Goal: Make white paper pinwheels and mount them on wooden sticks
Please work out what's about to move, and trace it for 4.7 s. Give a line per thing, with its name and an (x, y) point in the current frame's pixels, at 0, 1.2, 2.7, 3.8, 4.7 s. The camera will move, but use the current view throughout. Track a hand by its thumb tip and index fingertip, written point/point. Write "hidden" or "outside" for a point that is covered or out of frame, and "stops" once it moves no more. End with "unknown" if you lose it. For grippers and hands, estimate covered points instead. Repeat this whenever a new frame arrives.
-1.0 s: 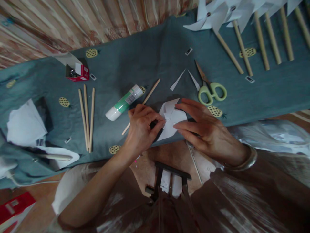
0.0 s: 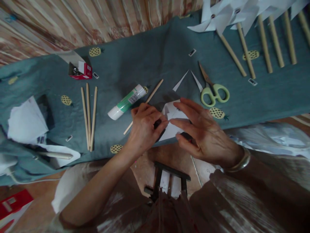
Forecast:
left hand: (167, 120)/(165, 125) (168, 121)/(166, 123) (168, 123)/(172, 124) stops
right hand: (178, 135)/(169, 125) (182, 125)/(176, 121) (193, 126)/(175, 120) (183, 129)/(180, 130) (175, 122)/(173, 125)

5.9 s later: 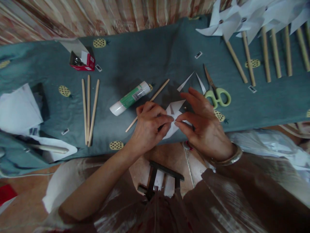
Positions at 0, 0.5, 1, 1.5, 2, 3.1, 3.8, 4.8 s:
left hand: (171, 121)/(174, 122) (171, 121)/(173, 121) (171, 122)/(173, 122) (171, 121)/(174, 120) (170, 120)/(171, 121) (171, 114)/(171, 118) (173, 116)/(172, 121) (176, 118)/(171, 122)
right hand: (178, 121)/(170, 121) (176, 122)/(172, 120) (177, 122)/(174, 122) (178, 122)/(172, 124) (180, 127)/(170, 127) (181, 127)/(168, 127) (180, 128)/(164, 124) (181, 127)/(170, 126)

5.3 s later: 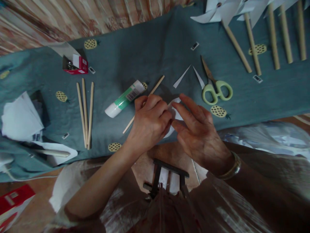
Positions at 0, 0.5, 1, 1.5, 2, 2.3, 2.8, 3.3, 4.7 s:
white paper pinwheel: (174, 115) (174, 115) (174, 114) (174, 115) (171, 116) (172, 116) (172, 117) (171, 116) (164, 116)
left hand: (173, 117)/(169, 122) (173, 117)/(169, 122) (173, 118)/(169, 124) (173, 120)/(169, 123) (169, 117)/(170, 116) (168, 122)/(172, 118) (169, 124)/(171, 121) (167, 120)/(170, 117) (152, 123)/(153, 112)
right hand: (179, 126)/(167, 125) (178, 128)/(169, 125) (179, 127)/(166, 125) (179, 128)/(167, 121) (178, 127)/(165, 123) (178, 126)/(164, 123) (184, 125)/(166, 116) (178, 127)/(166, 123) (173, 121)/(169, 123)

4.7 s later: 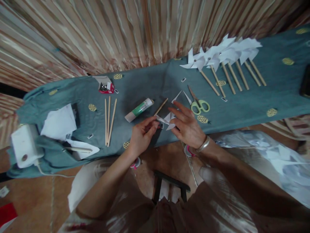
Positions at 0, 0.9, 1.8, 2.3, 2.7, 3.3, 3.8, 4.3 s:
white paper pinwheel: (166, 121) (156, 119) (152, 114) (149, 112) (147, 112) (119, 103) (94, 96) (138, 107)
left hand: (159, 124)/(159, 118) (161, 120)/(158, 115) (153, 116)/(149, 108) (150, 115)/(142, 104) (149, 117)/(143, 106) (121, 104)/(112, 94) (97, 98)/(85, 88) (129, 107)/(126, 100)
right hand: (172, 125)/(170, 126) (157, 136)/(155, 120) (160, 120)/(166, 97) (149, 115)/(155, 101) (147, 116)/(152, 103) (161, 98)/(159, 92) (156, 94)/(157, 93) (151, 95)/(151, 95)

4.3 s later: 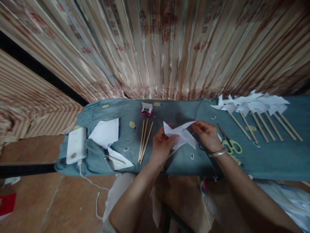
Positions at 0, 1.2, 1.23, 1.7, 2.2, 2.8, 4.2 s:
white paper pinwheel: (180, 134) (160, 122) (160, 122) (160, 122) (159, 121) (158, 121) (173, 133)
left hand: (181, 136)/(172, 126) (161, 124)/(155, 118) (161, 124)/(155, 117) (161, 124)/(154, 116) (161, 123)/(154, 116) (159, 123)/(152, 117) (173, 135)/(169, 126)
right hand: (191, 125)/(189, 125) (142, 110)/(142, 105) (142, 110)/(142, 105) unknown

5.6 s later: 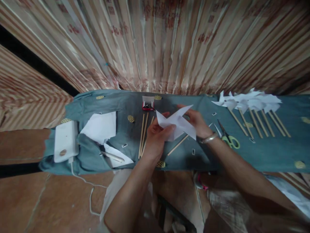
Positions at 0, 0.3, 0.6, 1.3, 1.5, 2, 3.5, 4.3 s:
white paper pinwheel: (175, 123) (185, 128) (189, 131) (185, 127) (184, 127) (185, 128) (184, 129) (193, 134)
small metal thumbtack: hidden (201, 146) (207, 142) (200, 138) (200, 138) (199, 139) hidden (210, 145)
left hand: (178, 127)/(170, 116) (188, 131)/(178, 121) (193, 134)/(184, 125) (188, 130)/(179, 122) (187, 130)/(179, 120) (189, 130)/(178, 121) (185, 131)/(176, 120) (197, 137)/(187, 127)
right hand: (175, 118)/(178, 118) (201, 146)/(201, 148) (210, 145)/(206, 143) (209, 146)/(208, 140) (209, 144)/(209, 139) (201, 140)/(197, 140) (172, 107)/(169, 104) (212, 145)/(209, 145)

